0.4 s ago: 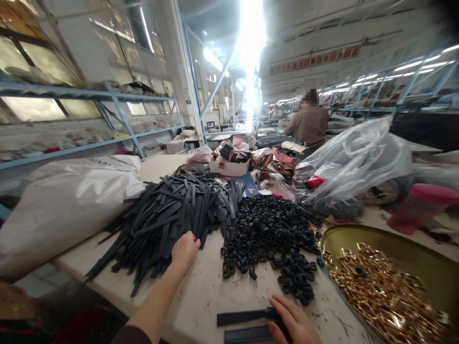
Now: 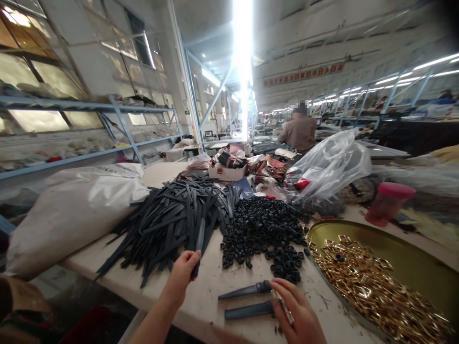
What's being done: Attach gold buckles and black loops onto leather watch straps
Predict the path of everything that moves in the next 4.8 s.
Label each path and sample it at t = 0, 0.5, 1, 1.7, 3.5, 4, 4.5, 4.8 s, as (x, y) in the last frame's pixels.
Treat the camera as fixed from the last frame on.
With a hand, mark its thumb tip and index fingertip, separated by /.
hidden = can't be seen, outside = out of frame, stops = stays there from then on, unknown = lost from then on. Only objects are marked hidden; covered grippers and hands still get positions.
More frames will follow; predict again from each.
black leather strap: (199, 245) (268, 320) (265, 316) (258, 291) hidden (295, 310) (282, 336) outside
gold buckle: hidden hidden hidden hidden (348, 275) (330, 296) (300, 333) outside
small black loop: hidden hidden (294, 272) (304, 326) hidden (297, 310) hidden hidden
right hand: (275, 303)/(269, 286) (274, 311)/(272, 315) (293, 274)/(291, 271) (307, 329)/(300, 326) (344, 279)/(344, 284) (333, 294)/(339, 307) outside outside

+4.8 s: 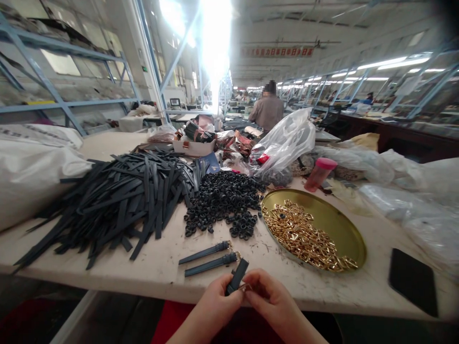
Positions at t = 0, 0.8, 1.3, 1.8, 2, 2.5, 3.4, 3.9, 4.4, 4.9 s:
black leather strap: (233, 285) (232, 259) (232, 270) (238, 298) (241, 311) (243, 306) (235, 257) (224, 244) (232, 282) (229, 285)
gold buckle: (243, 287) (235, 283) (240, 294) (239, 303) (242, 316) (240, 314) hidden hidden hidden (232, 284)
small black loop: hidden hidden hidden hidden hidden hidden hidden (246, 240) (241, 278) (238, 287)
left hand: (245, 289)/(245, 288) (242, 280)/(235, 291) (242, 290)/(235, 298) (246, 302)/(237, 314) (248, 308)/(239, 320) (248, 306)/(240, 321) (241, 276)/(240, 280) (232, 262)/(230, 272) (238, 285)/(239, 295) (235, 290)/(233, 281)
right hand: (246, 294)/(243, 288) (240, 277)/(240, 284) (244, 292)/(241, 293) (252, 293)/(251, 300) (249, 295)/(248, 304) (241, 309)/(246, 305) (247, 252)/(246, 258) (247, 243)/(248, 248) (244, 276)/(244, 275) (249, 281)/(239, 281)

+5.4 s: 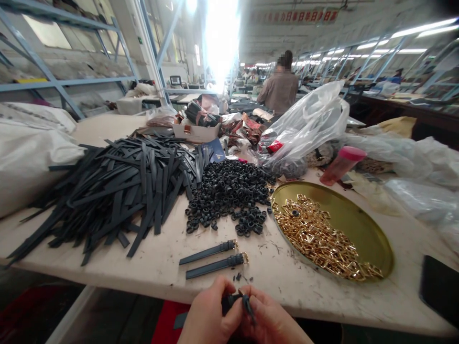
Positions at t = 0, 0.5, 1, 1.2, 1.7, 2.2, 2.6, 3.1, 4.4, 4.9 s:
black leather strap: (228, 304) (231, 299) (251, 340) outside (217, 277) (200, 260) (205, 259) stops
black leather strap: hidden hidden hidden hidden hidden (142, 203) (195, 277) (227, 309) (241, 270) (242, 277)
gold buckle: (247, 287) (257, 283) (247, 271) (244, 267) (236, 257) (235, 252) (234, 248) stops
small black loop: hidden hidden hidden hidden hidden hidden hidden (242, 234) (248, 268) hidden
left hand: (240, 300)/(235, 301) (246, 304)/(243, 300) outside/(252, 332) outside/(249, 334) (225, 284)/(230, 269) (150, 213)/(149, 213) (203, 259)/(208, 250) (233, 307)/(239, 290) (245, 277)/(242, 292) unknown
right hand: (248, 299)/(241, 301) (249, 291)/(251, 296) (259, 338)/(256, 343) outside (233, 272)/(227, 276) (227, 254)/(226, 249) (246, 239)/(242, 238) (253, 244)/(246, 241) (248, 273)/(245, 267) (272, 244)/(266, 239)

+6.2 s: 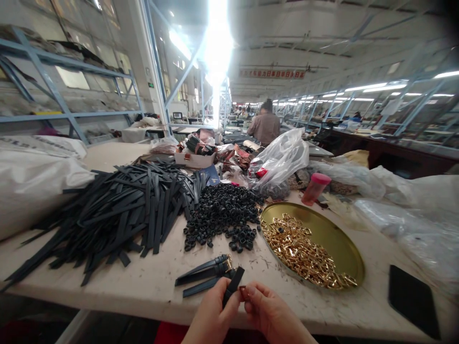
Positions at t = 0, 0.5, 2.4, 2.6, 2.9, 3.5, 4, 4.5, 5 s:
black leather strap: (229, 293) (232, 286) (221, 289) (219, 277) (225, 271) (225, 276) (221, 274) (223, 269) (218, 273)
gold buckle: (242, 289) (236, 279) (223, 284) hidden hidden hidden hidden hidden (222, 268)
small black loop: hidden hidden hidden hidden hidden hidden (243, 243) (233, 261) (227, 266)
left hand: (239, 292)/(239, 300) (238, 288)/(240, 297) (228, 294)/(228, 284) (232, 274)/(227, 284) (236, 264)/(232, 277) (233, 271)/(229, 282) (229, 272)/(226, 282) (230, 264)/(232, 277) (222, 275)/(225, 264)
right hand: (248, 287)/(246, 292) (241, 274)/(242, 278) (232, 281)/(230, 291) (249, 249)/(247, 255) (250, 244)/(246, 247) (247, 246)/(246, 250) (246, 245)/(244, 249) (236, 254)/(236, 262) (230, 262)/(229, 268)

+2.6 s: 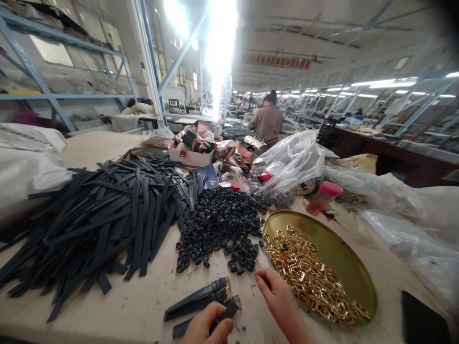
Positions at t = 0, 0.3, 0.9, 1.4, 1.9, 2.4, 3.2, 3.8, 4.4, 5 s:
black leather strap: (219, 320) (228, 307) (225, 319) (219, 323) (218, 332) (211, 330) outside (224, 342) outside outside
gold buckle: hidden hidden hidden hidden hidden (223, 313) (239, 316) (252, 318) hidden hidden
small black loop: hidden hidden hidden (246, 265) (237, 304) (229, 314) hidden hidden hidden hidden
left hand: (235, 319)/(228, 327) (240, 305)/(234, 318) (236, 311)/(230, 322) (231, 315)/(228, 327) (234, 311)/(235, 326) (223, 323)/(227, 304) (229, 343)/(227, 343) outside/(227, 337) outside outside
right hand: (254, 281)/(252, 285) (254, 267)/(249, 269) (250, 269)/(249, 273) (250, 269)/(246, 273) (242, 299)/(241, 303) (234, 311)/(232, 312) (236, 341)/(231, 343) (238, 320)/(241, 318) outside outside

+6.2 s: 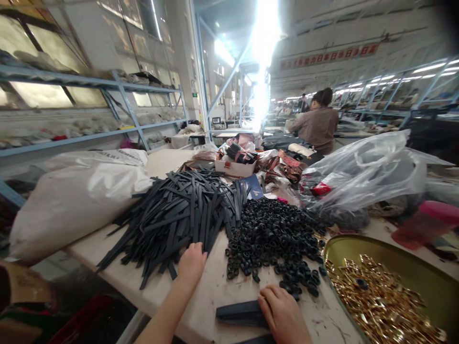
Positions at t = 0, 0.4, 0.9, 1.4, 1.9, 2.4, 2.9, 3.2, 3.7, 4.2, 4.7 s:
black leather strap: (242, 312) (246, 314) (256, 317) stops
black leather strap: hidden (200, 250) (266, 305) (254, 305) (253, 309) outside outside outside (289, 331) (288, 317) (279, 339)
black leather strap: hidden (199, 246) (256, 293) (199, 240) hidden hidden hidden hidden hidden hidden hidden
gold buckle: hidden hidden hidden hidden hidden hidden hidden hidden hidden (337, 277) outside
small black loop: hidden hidden hidden hidden (286, 286) (299, 298) (309, 327) (301, 343) hidden hidden hidden
left hand: (206, 256)/(206, 251) (204, 256)/(203, 258) (239, 322)/(244, 333) (199, 254)/(194, 256) (266, 310)/(269, 313) (275, 342)/(283, 337) (291, 342)/outside outside unknown
right hand: (260, 298)/(258, 298) (270, 299)/(266, 285) (278, 288)/(272, 279) (272, 282)/(264, 280) (290, 296)/(285, 292) (309, 312)/(306, 315) (316, 325)/(305, 315) (311, 341)/(306, 340) (330, 300)/(329, 305) (341, 280)/(343, 292) outside

